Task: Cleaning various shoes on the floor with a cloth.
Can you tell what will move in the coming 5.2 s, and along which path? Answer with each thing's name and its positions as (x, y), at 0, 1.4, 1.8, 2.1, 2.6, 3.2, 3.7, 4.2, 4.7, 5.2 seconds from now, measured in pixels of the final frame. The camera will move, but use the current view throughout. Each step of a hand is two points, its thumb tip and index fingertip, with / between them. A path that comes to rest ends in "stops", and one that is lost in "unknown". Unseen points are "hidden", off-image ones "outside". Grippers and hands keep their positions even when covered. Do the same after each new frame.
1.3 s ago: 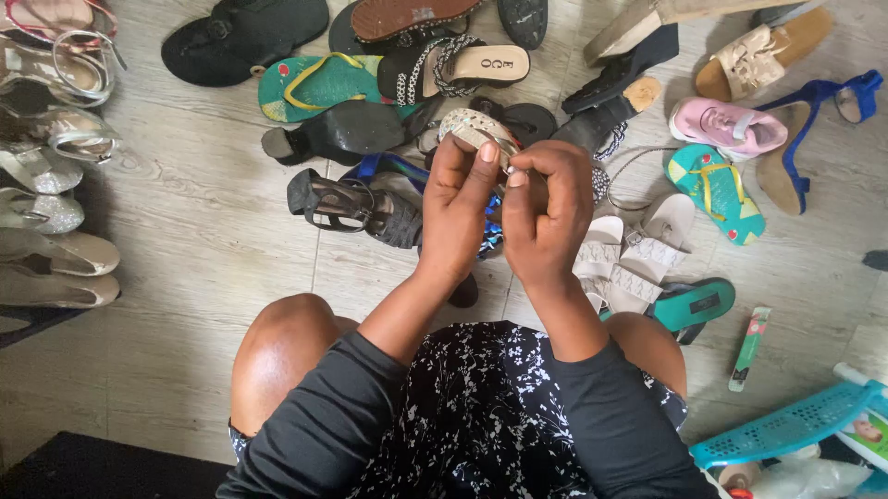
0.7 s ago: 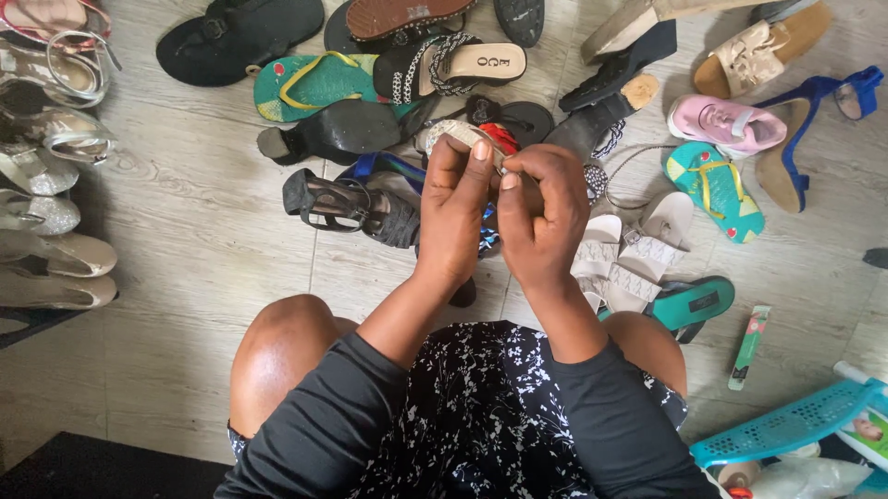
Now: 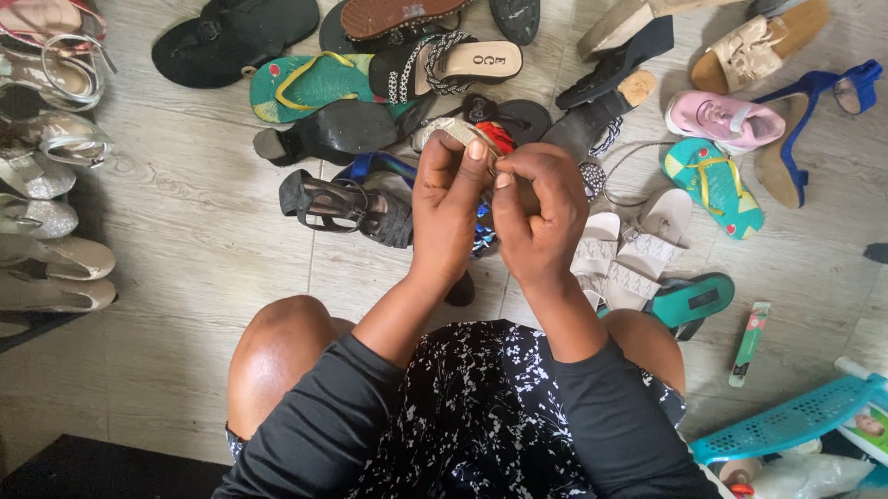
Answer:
cream studded sandal with ankle strap: (461, 137) (464, 181) (483, 195) (481, 190) (475, 191) (473, 187) (483, 188) (482, 202) (485, 204) (478, 188)
left hand: (478, 146)/(482, 152) (494, 172)/(481, 161) (483, 158)/(487, 142) (477, 164)/(483, 141) (486, 175)/(477, 124) (482, 168)/(498, 153) (484, 157)/(484, 160) (486, 179)/(478, 169) (488, 187)/(484, 172) (486, 185)/(470, 172)
right hand: (503, 175)/(506, 165) (509, 184)/(515, 168) (513, 171)/(520, 161) (507, 174)/(512, 159) (489, 178)/(497, 165) (519, 160)/(518, 149) (512, 162)/(504, 162) (510, 185)/(508, 181) (508, 181)/(501, 182) (501, 178)/(493, 177)

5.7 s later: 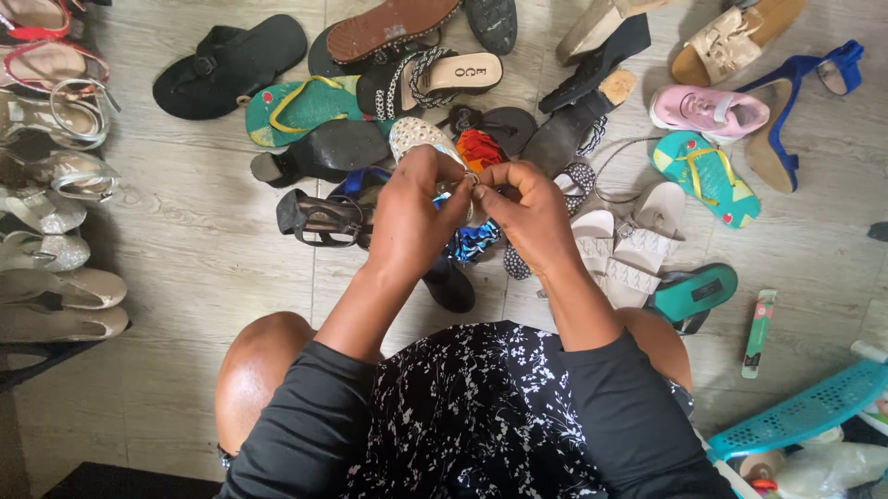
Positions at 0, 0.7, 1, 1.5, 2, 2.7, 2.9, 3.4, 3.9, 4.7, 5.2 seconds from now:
cream studded sandal with ankle strap: (438, 152) (439, 168) (424, 160) (431, 166) (463, 212) (445, 200) (447, 196) (448, 188) (446, 182) (398, 178) (468, 111)
left hand: (469, 184)/(449, 177) (468, 185)/(461, 184) (464, 194)/(458, 188) (460, 193)/(453, 192) (468, 173)/(466, 178) (482, 208)/(477, 179) (490, 208)/(477, 176) (483, 202)/(475, 179) (485, 203)/(475, 176) (448, 192)/(446, 141) (392, 148)/(393, 131)
right hand: (478, 192)/(480, 186) (478, 189)/(486, 182) (481, 194)/(488, 184) (472, 199)/(481, 185) (476, 194)/(478, 175) (494, 190)/(506, 164) (494, 190)/(507, 165) (496, 194)/(506, 175) (513, 184)/(518, 166) (459, 199)/(468, 135) (523, 150)/(543, 121)

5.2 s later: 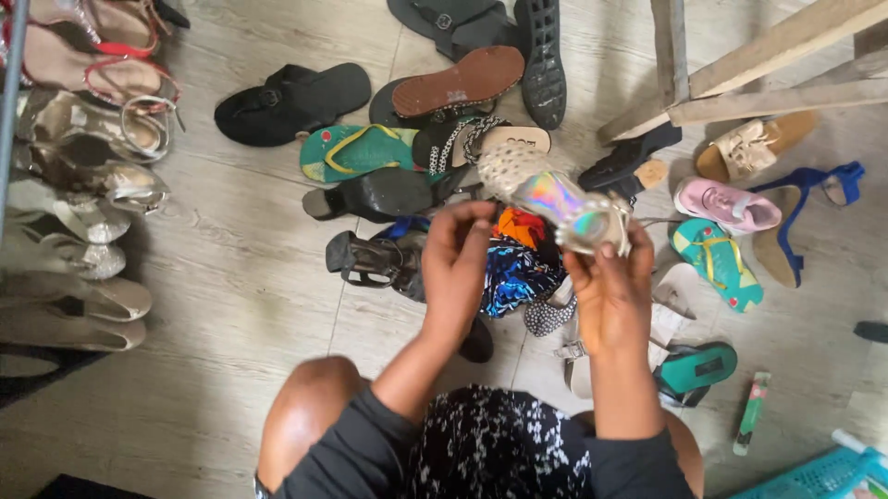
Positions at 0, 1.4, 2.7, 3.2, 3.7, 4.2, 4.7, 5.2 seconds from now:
cream studded sandal with ankle strap: (552, 198) (471, 259) outside outside hidden hidden hidden hidden
left hand: (482, 226)/(484, 210) (404, 327)/(385, 274) outside outside outside outside (272, 337)/(269, 358) (510, 335)/(511, 323)
right hand: (605, 247)/(623, 219) (482, 311)/(490, 277) outside outside outside outside (517, 213)/(520, 197) (556, 224)/(568, 196)

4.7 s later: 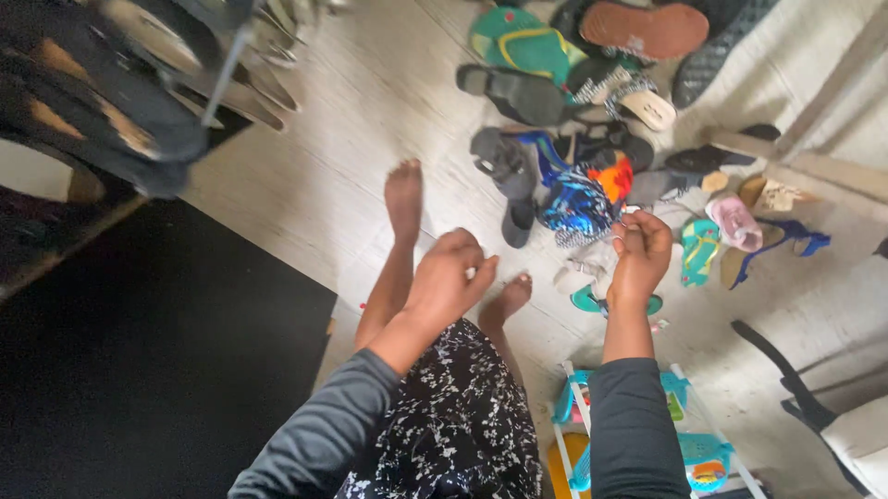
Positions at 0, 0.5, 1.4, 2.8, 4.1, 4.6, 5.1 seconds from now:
blue, black and orange patterned cloth: (586, 197) (586, 197) (573, 225) (597, 268) (614, 262) (623, 220) (595, 203)
small black rubber shoe: (518, 219) (518, 219) (518, 219) (518, 219) (563, 242) (563, 209) (565, 234)
left hand: (495, 261)/(479, 269) (571, 290)/(574, 283) (547, 221)/(533, 207) (587, 260)/(587, 282) (568, 246)/(552, 263) (536, 216)/(545, 217) (547, 230)/(553, 228)
right hand: (632, 225)/(641, 216) (621, 219)/(641, 204) (599, 249)/(604, 246) (590, 259)/(578, 249) (567, 269)/(568, 264) (608, 222)/(624, 209) (603, 214)/(610, 193)

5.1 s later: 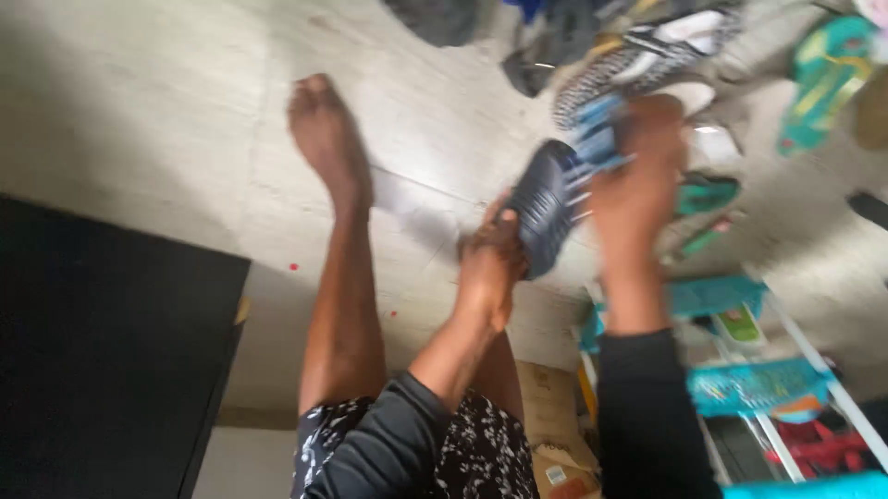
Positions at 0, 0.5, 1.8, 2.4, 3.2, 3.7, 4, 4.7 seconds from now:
blue, black and orange patterned cloth: (599, 146) (506, 218) (598, 222) (677, 136) (589, 247) (593, 224) (517, 281) (673, 220)
small black rubber shoe: (544, 208) (511, 185) (526, 227) (534, 265) (560, 295) (522, 210) (446, 205) (472, 208)
left hand: (507, 213)/(519, 200) (487, 220)/(500, 212) (504, 188)/(476, 172) (464, 240)/(501, 241) (554, 288)/(556, 268) (521, 249)/(506, 195) (401, 201)/(492, 188) (415, 210)/(502, 188)
right hand: (617, 160)/(630, 113) (531, 249)/(513, 181) (567, 251)/(593, 198) (655, 160)/(664, 124) (575, 300)/(560, 224) (589, 241)/(599, 192) (509, 304)/(520, 262) (626, 270)/(663, 222)

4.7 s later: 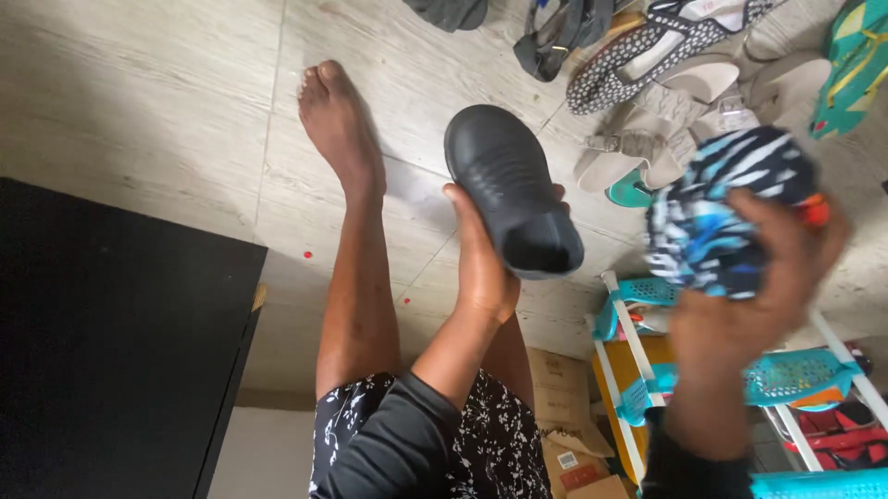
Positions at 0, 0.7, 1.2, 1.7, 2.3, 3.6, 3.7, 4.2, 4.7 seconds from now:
blue, black and orange patterned cloth: (730, 211) (618, 189) (667, 191) (671, 195) (651, 150) (700, 107) stops
small black rubber shoe: (511, 191) (466, 189) (438, 168) (571, 217) (576, 227) (520, 187) (521, 184) (530, 186) (532, 169)
left hand: (441, 193)/(533, 172) (534, 207)/(451, 153) (497, 178)/(417, 163) (478, 204)/(586, 195) (497, 194)/(621, 221) (480, 196)/(518, 189) (488, 194)/(524, 191) (470, 191)/(540, 186) (490, 194)/(523, 164)
right hand: (667, 264)/(713, 213) (628, 204)/(678, 186) (668, 201)/(728, 181) (644, 219)/(692, 182) (616, 182)/(656, 141) (533, 283)/(550, 257) (537, 277)/(553, 262) (529, 271)/(564, 231) (526, 224)/(585, 174)

